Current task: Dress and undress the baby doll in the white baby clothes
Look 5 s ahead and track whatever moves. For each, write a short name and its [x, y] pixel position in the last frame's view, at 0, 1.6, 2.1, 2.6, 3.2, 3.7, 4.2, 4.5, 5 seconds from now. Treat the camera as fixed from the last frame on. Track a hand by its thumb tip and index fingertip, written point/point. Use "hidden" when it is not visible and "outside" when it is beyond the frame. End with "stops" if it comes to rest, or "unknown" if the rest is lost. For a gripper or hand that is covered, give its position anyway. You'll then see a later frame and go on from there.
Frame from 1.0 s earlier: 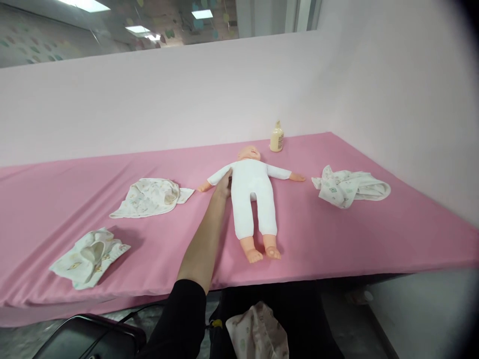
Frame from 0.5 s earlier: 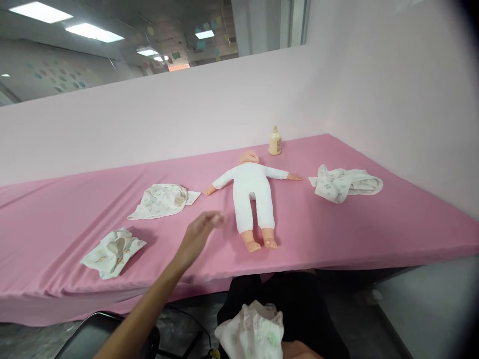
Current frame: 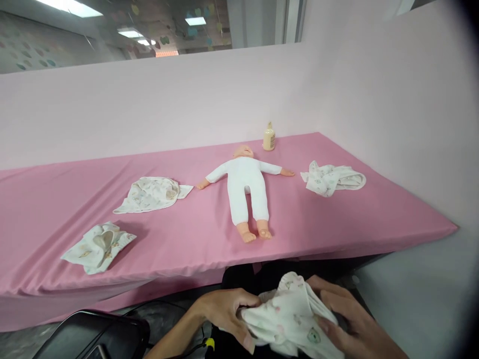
white baby garment with green print: [290, 319] [232, 335] [277, 279] [282, 317] [283, 326] [298, 329] [337, 232] [345, 214] [344, 215]
left hand: [253, 354]/[255, 325] [227, 341]/[232, 331] [231, 265]/[220, 271] [290, 315]/[292, 320] [293, 348]/[295, 326] [279, 292]/[276, 280] [222, 257]/[227, 254] [179, 215]/[175, 208] [165, 200]/[164, 199]

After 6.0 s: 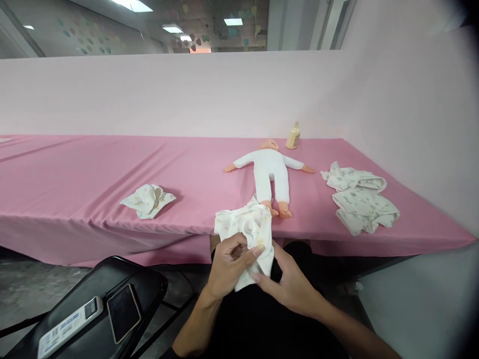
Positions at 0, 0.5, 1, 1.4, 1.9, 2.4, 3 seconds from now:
white baby shirt with yellow print: [247, 234] [264, 245] [306, 228] [289, 225] [252, 220] [260, 233] [281, 226]
left hand: [260, 248]/[248, 256] [201, 218]/[200, 227] [234, 215]/[217, 193] [270, 230]/[274, 216] [230, 194]/[231, 197] [260, 190]/[262, 196] [247, 217]/[249, 192]
right hand: [259, 273]/[253, 245] [312, 222]/[296, 217] [313, 175]/[306, 173] [288, 174]/[286, 163] [306, 169]/[306, 166] [279, 254]/[267, 238] [302, 195]/[286, 183]

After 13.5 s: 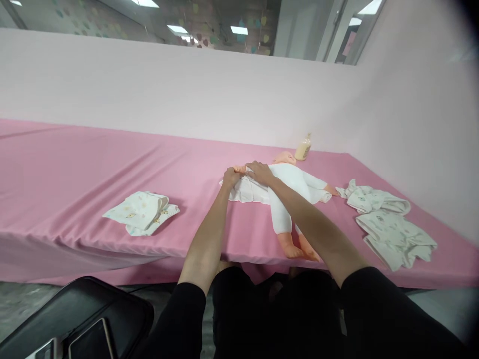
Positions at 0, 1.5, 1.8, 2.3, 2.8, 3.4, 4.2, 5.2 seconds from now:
left hand: [242, 175]/[240, 174] [239, 172]/[240, 174] [235, 168]/[236, 169] [236, 163]/[235, 166] [241, 156]/[239, 160] [244, 159]/[243, 164] [252, 155]/[249, 160] [260, 155]/[260, 157]
right hand: [246, 171]/[246, 166] [253, 170]/[250, 158] [250, 172]/[248, 161] [251, 174]/[246, 168] [252, 173]/[251, 166] [255, 176]/[251, 170] [252, 173]/[253, 171] [265, 175]/[264, 169]

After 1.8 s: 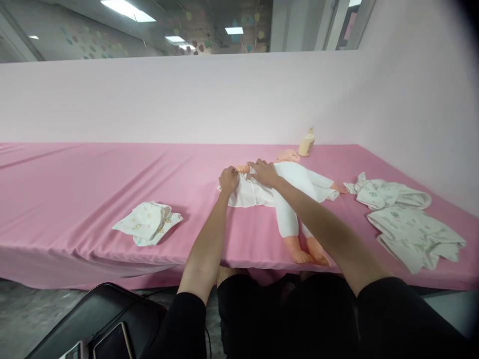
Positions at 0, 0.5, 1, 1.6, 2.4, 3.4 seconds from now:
white baby shirt with yellow print: [251, 193] [246, 192] [250, 189] [250, 193] [252, 189] [254, 183]
left hand: [235, 171]/[237, 172] [235, 166]/[235, 169] [240, 159]/[238, 163] [243, 161]/[242, 167] [250, 157]/[248, 162] [260, 156]/[260, 158]
right hand: [250, 174]/[248, 163] [252, 176]/[247, 170] [253, 175]/[252, 167] [256, 178]/[252, 171] [253, 174]/[254, 172] [267, 176]/[265, 170]

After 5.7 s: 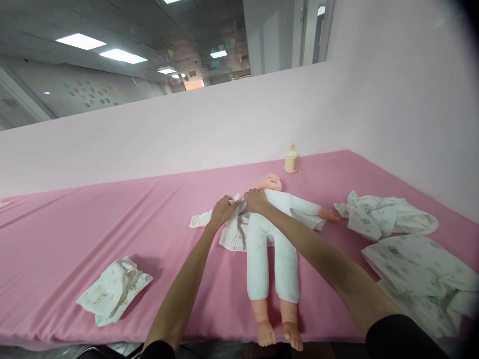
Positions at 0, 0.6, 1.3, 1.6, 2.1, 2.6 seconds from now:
white baby shirt with yellow print: [235, 228] [236, 225] [239, 216] [238, 214] [300, 213] [303, 218]
left hand: [236, 201]/[232, 203] [244, 194]/[244, 198] [309, 211]/[316, 199] [308, 209]/[312, 200] [304, 199]/[305, 192] [300, 205]/[303, 194]
right hand: [248, 204]/[246, 199] [249, 202]/[246, 199] [329, 226]/[330, 234] [330, 220]/[331, 221] [333, 204]/[328, 205] [343, 179]/[334, 177]

